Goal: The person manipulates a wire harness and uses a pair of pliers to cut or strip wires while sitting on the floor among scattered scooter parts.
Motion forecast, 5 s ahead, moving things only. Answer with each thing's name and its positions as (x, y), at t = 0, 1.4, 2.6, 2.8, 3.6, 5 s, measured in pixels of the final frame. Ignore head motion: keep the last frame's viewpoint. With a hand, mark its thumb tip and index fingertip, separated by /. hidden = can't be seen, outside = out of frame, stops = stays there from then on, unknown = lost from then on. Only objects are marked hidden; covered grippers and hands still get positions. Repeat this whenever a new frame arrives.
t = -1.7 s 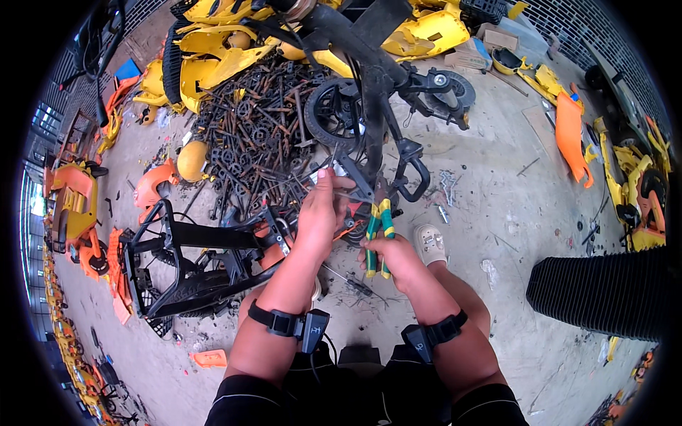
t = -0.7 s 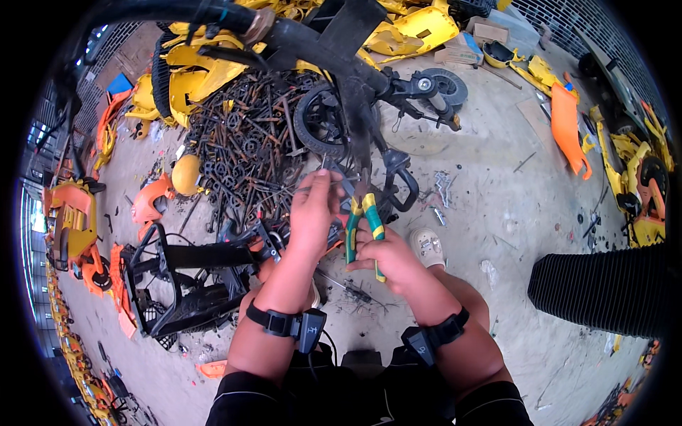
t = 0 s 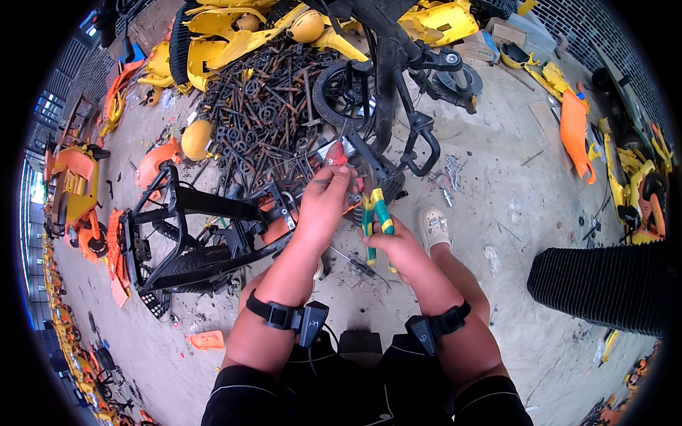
green and yellow pliers: (375, 209) (440, 271) (407, 231) (394, 195) (372, 188) (374, 202)
thin dark wire: (329, 178) hidden (311, 188) (307, 165) (330, 166) (329, 184)
left hand: (344, 167)/(354, 175) (427, 258)/(422, 249) (314, 193)/(333, 185) (298, 176)/(316, 165) (349, 159)/(354, 158) (349, 177)/(354, 175)
right hand: (366, 240)/(367, 221) (416, 288)/(419, 275) (410, 281)/(393, 231) (390, 240)/(380, 200) (368, 237)/(364, 200) (359, 238)/(374, 206)

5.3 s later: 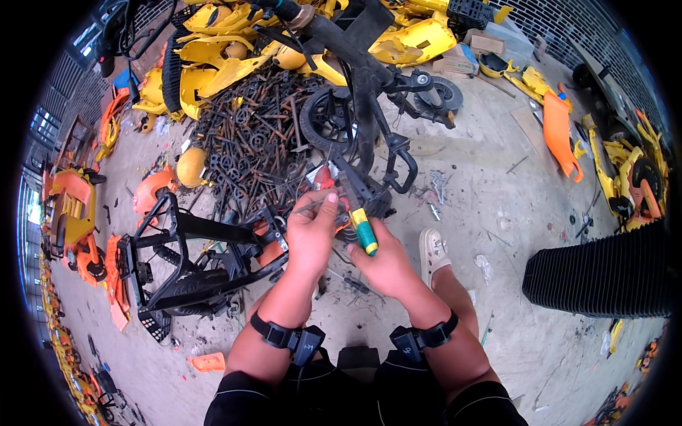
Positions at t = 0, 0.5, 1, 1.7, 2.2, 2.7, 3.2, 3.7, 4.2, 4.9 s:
thin dark wire: (315, 202) (318, 197) (318, 197) (318, 199) (319, 191) (322, 191) (319, 192) (322, 193) (332, 192) (335, 194)
left hand: (332, 195)/(338, 193) (336, 188)/(342, 189) (338, 189)/(342, 187) (337, 193)/(340, 193) (323, 187)/(338, 190) (304, 183)/(336, 183) (299, 182)/(331, 181) (304, 184)/(335, 185) (316, 186)/(342, 187) (321, 188)/(346, 188)

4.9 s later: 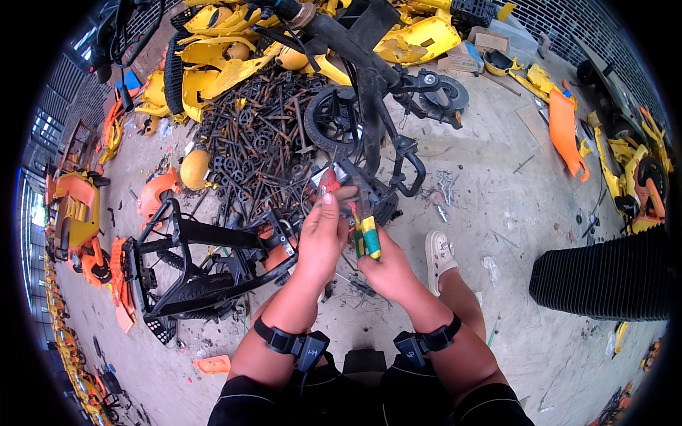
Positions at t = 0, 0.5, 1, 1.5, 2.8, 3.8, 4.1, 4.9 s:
green and yellow pliers: (367, 225) (368, 224) (365, 221) (381, 216) (366, 221) (375, 213) (372, 214) (369, 216)
thin dark wire: (341, 199) (340, 198) (333, 198) (327, 197) (340, 192) (339, 189) (338, 191) (339, 195)
left hand: (327, 194)/(353, 193) (324, 194)/(350, 191) (315, 192)/(340, 188) (310, 190)/(338, 187) (331, 189)/(348, 178) (328, 187)/(345, 191) stops
right hand: (363, 258)/(363, 225) (358, 251)/(365, 225) (350, 246)/(360, 223) (366, 242)/(367, 225) (359, 247)/(366, 215) (365, 236)/(375, 214) (365, 237)/(375, 217) (362, 245)/(363, 226)

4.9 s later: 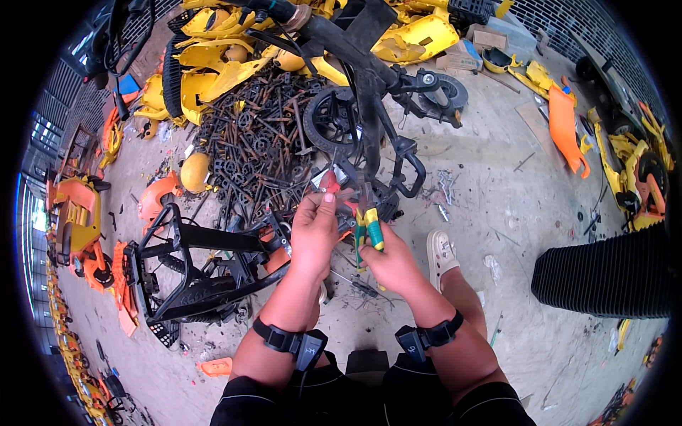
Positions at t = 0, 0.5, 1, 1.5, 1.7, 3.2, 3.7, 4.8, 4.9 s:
thin dark wire: (339, 198) (341, 198) (345, 197) (345, 194) (344, 194) (343, 195) (341, 197) (328, 207) (326, 206)
right hand: (362, 248)/(363, 228) (361, 248)/(366, 214) (365, 246)/(371, 212) (365, 245)/(378, 213) (363, 241)/(376, 213) (361, 245)/(373, 205) (358, 243)/(370, 211) (364, 245)/(369, 223) (366, 247)/(369, 225)

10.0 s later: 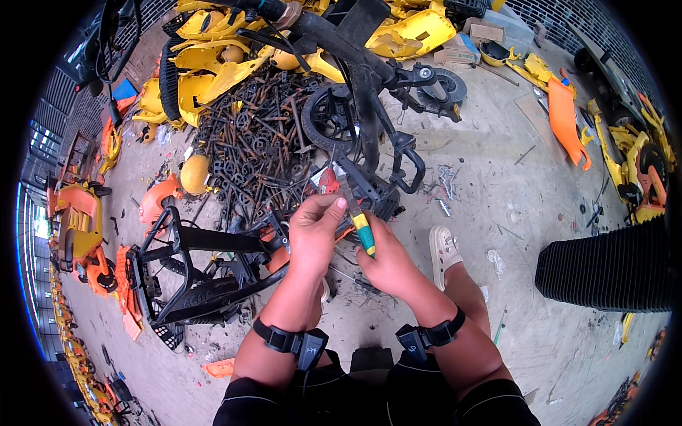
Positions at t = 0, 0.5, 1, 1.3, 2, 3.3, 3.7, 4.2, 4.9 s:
green and yellow pliers: (360, 222) (360, 222) (360, 220) (356, 219) (360, 221) (363, 223) (372, 222) (372, 226) (359, 243)
left hand: (341, 201)/(343, 199) (340, 202)/(343, 200) (340, 200)/(342, 198) (336, 198)/(341, 197) (334, 197)/(338, 197) (345, 206)/(345, 202) (352, 201)/(351, 198) (359, 194)/(355, 173) (347, 208)/(347, 184)
right hand: (360, 248)/(366, 211) (363, 247)/(367, 214) (357, 246)/(363, 218) (355, 243)/(363, 218) (359, 246)/(363, 221) (365, 253)/(368, 213) (375, 248)/(372, 214) (378, 254)/(364, 224) (374, 273)/(353, 233)

